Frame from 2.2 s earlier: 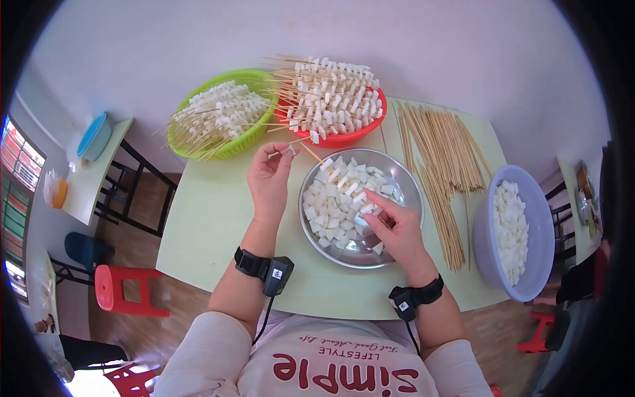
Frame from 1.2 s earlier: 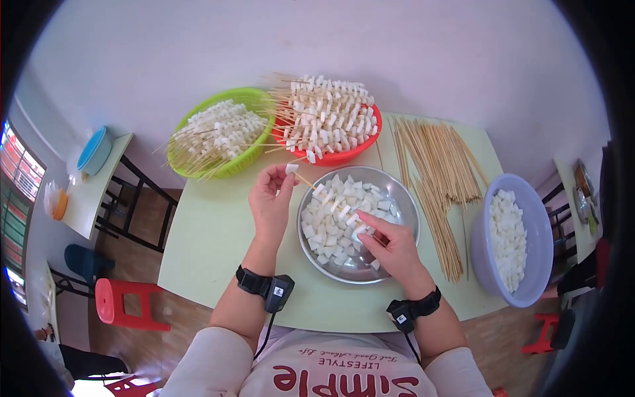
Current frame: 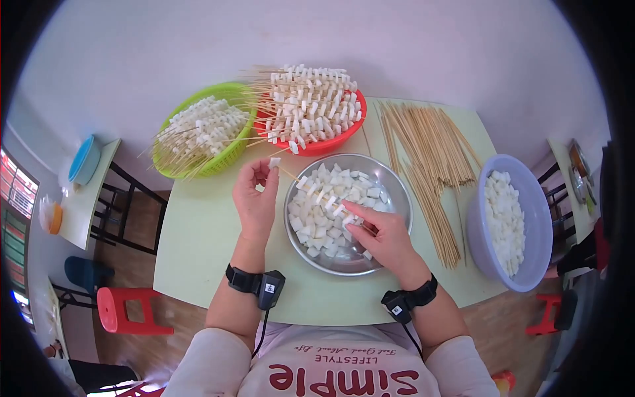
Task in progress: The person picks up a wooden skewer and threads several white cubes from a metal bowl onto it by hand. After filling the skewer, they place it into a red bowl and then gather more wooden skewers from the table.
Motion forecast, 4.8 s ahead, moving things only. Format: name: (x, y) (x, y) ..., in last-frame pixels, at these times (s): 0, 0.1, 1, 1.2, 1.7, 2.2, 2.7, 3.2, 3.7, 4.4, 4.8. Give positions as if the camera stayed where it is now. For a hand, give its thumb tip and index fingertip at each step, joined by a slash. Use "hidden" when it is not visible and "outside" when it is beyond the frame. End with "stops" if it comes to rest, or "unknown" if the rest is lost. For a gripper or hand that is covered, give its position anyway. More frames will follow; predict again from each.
wooden skewer with white cubes: (325, 198) (326, 198) (331, 201) (332, 202) (333, 198) (331, 198) (349, 185) (343, 186) (329, 200) stops
white cube: (275, 163) (275, 162) (281, 164) (286, 164) (300, 171) (302, 171) (319, 153) (313, 157) (296, 177) stops
left hand: (273, 171)/(269, 163) (273, 170)/(270, 163) (280, 170)/(278, 164) (281, 172)/(279, 165) (298, 180)/(294, 173) (299, 179)/(296, 173) (315, 207)/(314, 195) (313, 196)/(308, 186) (273, 168)/(267, 160) stops
right hand: (350, 230)/(346, 203) (350, 230)/(346, 203) (351, 230)/(347, 204) (349, 230)/(345, 205) (352, 227)/(349, 201) (352, 225)/(350, 200) (361, 215)/(362, 191) (358, 217)/(358, 193) (351, 228)/(347, 202) stops

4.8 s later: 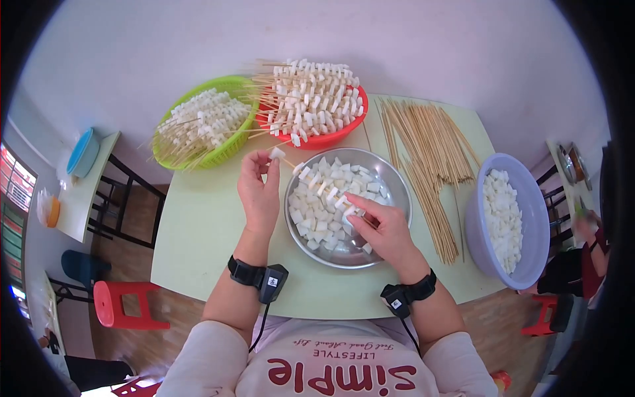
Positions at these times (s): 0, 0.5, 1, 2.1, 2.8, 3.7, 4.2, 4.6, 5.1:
wooden skewer with white cubes: (328, 191) (328, 191) (330, 191) (358, 176) (349, 178) (329, 192) (331, 193) stops
white cube: (299, 169) (299, 170) (301, 168) (342, 155) (328, 149) (298, 169) (301, 170) stops
white cube: (277, 154) (279, 155) (291, 157) (336, 144) (323, 144) (291, 164) (294, 163) stops
white cube: hidden hidden hidden hidden (308, 171) (276, 155) (285, 153) (287, 155) (290, 157)
left hand: (274, 161)/(269, 156) (276, 161)/(271, 157) (285, 165)/(283, 160) (299, 177)/(298, 168) (306, 180)/(306, 173) (277, 161)/(271, 151) (279, 163)/(278, 154) (283, 166)/(280, 160) (284, 166)/(281, 160)
right hand: (352, 221)/(348, 196) (351, 221)/(348, 196) (352, 222)/(350, 196) (365, 204)/(369, 181) (362, 209)/(362, 185) (351, 222)/(349, 198) (354, 221)/(351, 198) (354, 217)/(353, 193) (358, 213)/(356, 192)

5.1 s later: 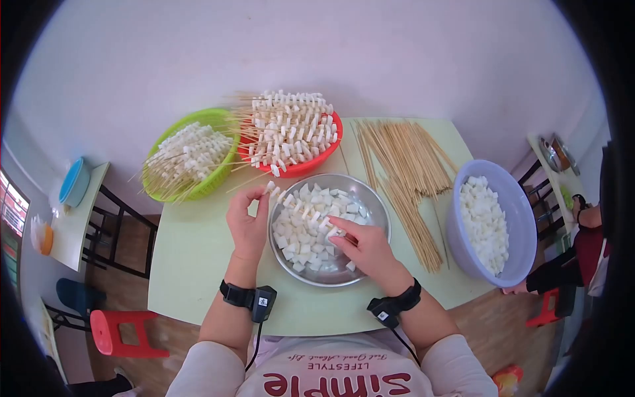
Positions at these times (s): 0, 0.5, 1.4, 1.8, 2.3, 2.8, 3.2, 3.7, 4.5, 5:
wooden skewer with white cubes: (314, 216) (310, 214) (301, 221) (300, 225) (299, 228) (322, 204) (339, 191) (351, 194) (346, 191) (160, 111)
white cube: (283, 197) (279, 195) (274, 198) (272, 202) (270, 205) (303, 170) (331, 161) (352, 141) (346, 148) hidden
white cube: (276, 192) (273, 191) (269, 193) (265, 197) (264, 199) (298, 163) (329, 154) (352, 134) (346, 140) hidden
white cube: (270, 187) (268, 187) (263, 187) (259, 193) (256, 194) (294, 156) (326, 148) (351, 128) (345, 131) (182, 59)
left hand: (265, 195)/(262, 191) (263, 195)/(259, 188) (249, 192)/(257, 174) (245, 198)/(260, 177) (243, 196)/(255, 177) (257, 192)/(263, 171) (323, 240)/(326, 220) (334, 244)/(337, 230) (342, 250)/(350, 242) (146, 147)/(151, 147)
right hand: (336, 234)/(333, 215) (332, 236)/(331, 213) (322, 248)/(319, 229) (323, 254)/(320, 230) (323, 255)/(320, 235) (330, 244)/(336, 211) (345, 228)/(351, 200) (346, 233)/(370, 194) (347, 237)/(355, 203) (344, 238)/(362, 201)

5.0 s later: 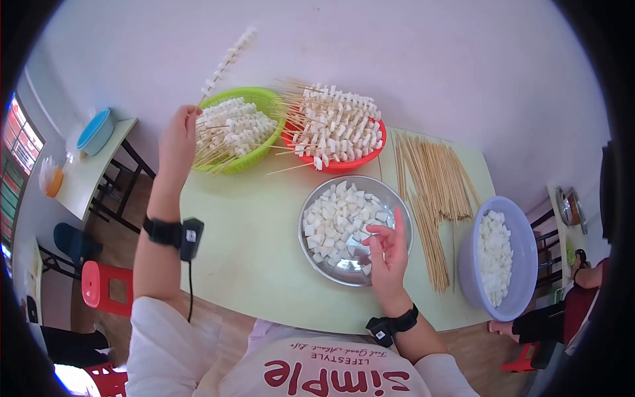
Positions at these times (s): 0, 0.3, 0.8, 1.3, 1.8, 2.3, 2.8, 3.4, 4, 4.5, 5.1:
wooden skewer with white cubes: (215, 77) (223, 120) hidden hidden hidden hidden hidden hidden hidden hidden hidden
bunch of wooden skewers: (430, 241) (430, 241) (430, 241) (430, 241) (430, 241) (426, 222) (430, 219) (434, 214) (438, 221) (423, 211) (426, 231)
left hand: (194, 111)/(197, 111) (209, 128)/(207, 131) (262, 153)/(264, 136) (353, 233)/(353, 206) stops
right hand: (373, 242)/(396, 211) (371, 242)/(397, 210) (403, 231)/(419, 206) (431, 223)/(451, 206) (427, 244)/(448, 222) (432, 258)/(438, 247) (436, 258)/(442, 251) (440, 262)/(447, 248) (439, 271)/(446, 254) (422, 238)/(438, 221) (420, 261)/(427, 258)

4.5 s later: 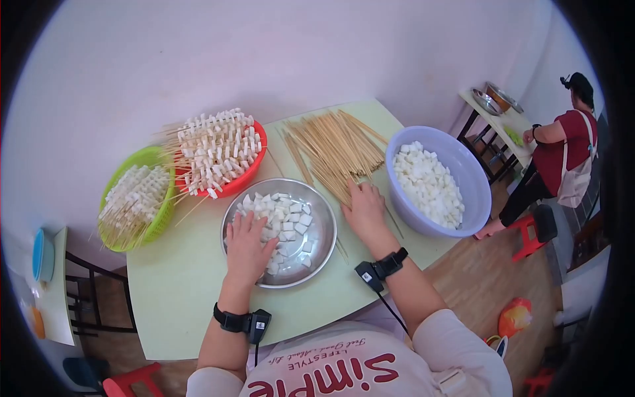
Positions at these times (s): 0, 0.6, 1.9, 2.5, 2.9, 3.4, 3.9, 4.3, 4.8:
bunch of wooden skewers: (334, 182) (348, 199) stops
wooden skewer: hidden hidden (308, 186) (317, 183) (314, 169) (269, 211) (254, 226) stops
left hand: (274, 242)/(264, 220) (273, 241)/(263, 220) (264, 233)/(259, 216) (298, 234)/(299, 225) (292, 211)/(292, 210) (207, 210)/(205, 202) (200, 211)/(198, 208) stops
right hand: (346, 206)/(352, 183) (356, 226)/(362, 221) (312, 198)/(314, 194) (313, 204)/(316, 199) (319, 200)/(313, 192) (300, 230)/(286, 212) (296, 242)/(278, 230) stops

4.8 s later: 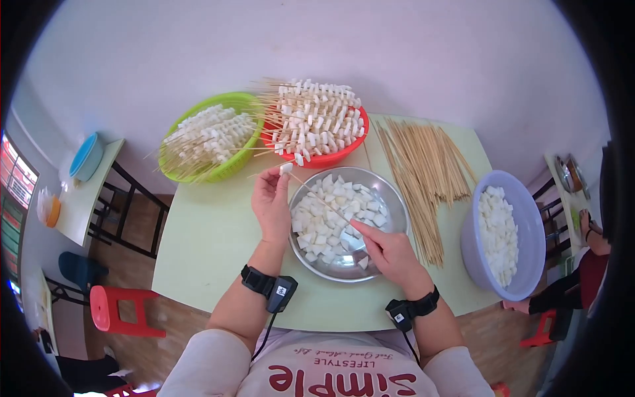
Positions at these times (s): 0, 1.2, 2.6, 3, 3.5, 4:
wooden skewer: (334, 210) (358, 217) (442, 161) (398, 172) (336, 208) (325, 212)
white cube: (286, 168) (337, 196) (430, 177) (401, 188) (353, 224) (343, 232)
left hand: (285, 174)/(281, 170) (334, 203)/(331, 195) (376, 223)/(378, 212) (379, 228)/(378, 221) (279, 176)/(275, 172) (269, 171)/(265, 169)
right hand: (367, 242)/(355, 222) (363, 229)/(364, 227) (420, 190)/(417, 183) (403, 201)/(403, 191) (358, 236)/(350, 210) (352, 240)/(339, 221)

